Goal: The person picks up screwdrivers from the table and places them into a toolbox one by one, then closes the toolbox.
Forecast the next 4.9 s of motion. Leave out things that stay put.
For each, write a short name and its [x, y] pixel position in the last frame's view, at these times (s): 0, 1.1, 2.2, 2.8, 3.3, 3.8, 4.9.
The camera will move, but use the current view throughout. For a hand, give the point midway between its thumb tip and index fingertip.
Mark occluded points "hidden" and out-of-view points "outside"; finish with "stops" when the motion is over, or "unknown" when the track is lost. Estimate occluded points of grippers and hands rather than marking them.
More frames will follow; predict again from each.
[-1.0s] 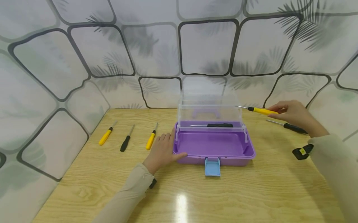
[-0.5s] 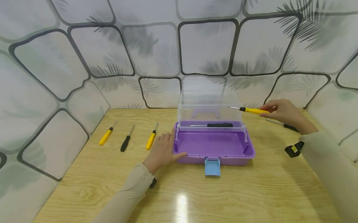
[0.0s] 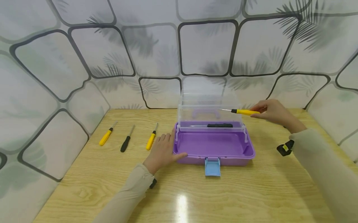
yellow-handled screwdriver: [242, 111] [228, 115] [217, 116] [214, 118] stops
right hand: [250, 114] [235, 117] [224, 117] [221, 118] [220, 119] stops

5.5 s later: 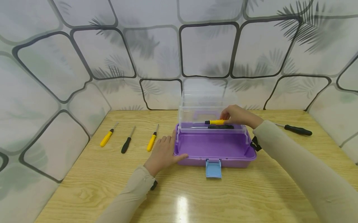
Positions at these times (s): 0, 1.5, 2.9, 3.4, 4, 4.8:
right hand: [223, 122] [240, 110] [275, 107] [278, 112] [281, 115] [288, 119]

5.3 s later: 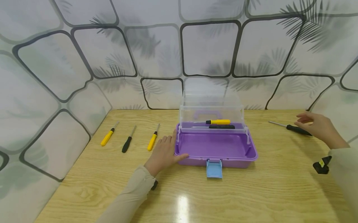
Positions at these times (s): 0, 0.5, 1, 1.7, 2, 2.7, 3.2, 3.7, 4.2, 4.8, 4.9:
black-handled screwdriver: [293, 128] [293, 128] [293, 128] [293, 128] [292, 128] [292, 129] [292, 129] [292, 129] [293, 128] [293, 122] [293, 120]
right hand: [294, 119] [297, 120] [295, 122] [300, 126] [300, 128] [300, 133] [299, 134] [300, 135] [299, 135] [300, 129] [301, 128]

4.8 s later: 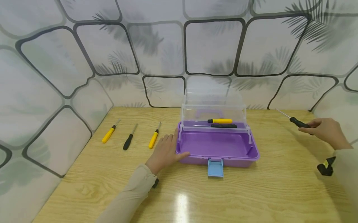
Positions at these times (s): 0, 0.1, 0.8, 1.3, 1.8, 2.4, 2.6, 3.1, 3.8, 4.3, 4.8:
black-handled screwdriver: [296, 122] [295, 121] [294, 116] [286, 113] [278, 111] [264, 110] [259, 111] [247, 112] [237, 114] [233, 115] [230, 115]
right hand: [302, 129] [303, 128] [302, 123] [294, 119] [286, 116] [271, 115] [267, 115] [254, 116] [245, 118] [241, 119] [237, 119]

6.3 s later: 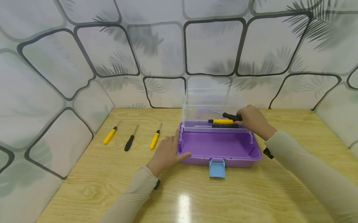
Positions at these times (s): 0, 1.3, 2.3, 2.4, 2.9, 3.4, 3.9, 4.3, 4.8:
right hand: [236, 122] [245, 116] [250, 140] [250, 141] [249, 144] stops

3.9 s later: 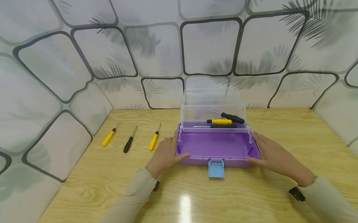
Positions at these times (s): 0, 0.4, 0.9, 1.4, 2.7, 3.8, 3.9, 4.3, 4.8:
left hand: [184, 142] [184, 142] [184, 142] [183, 141] [156, 131] [153, 141] stops

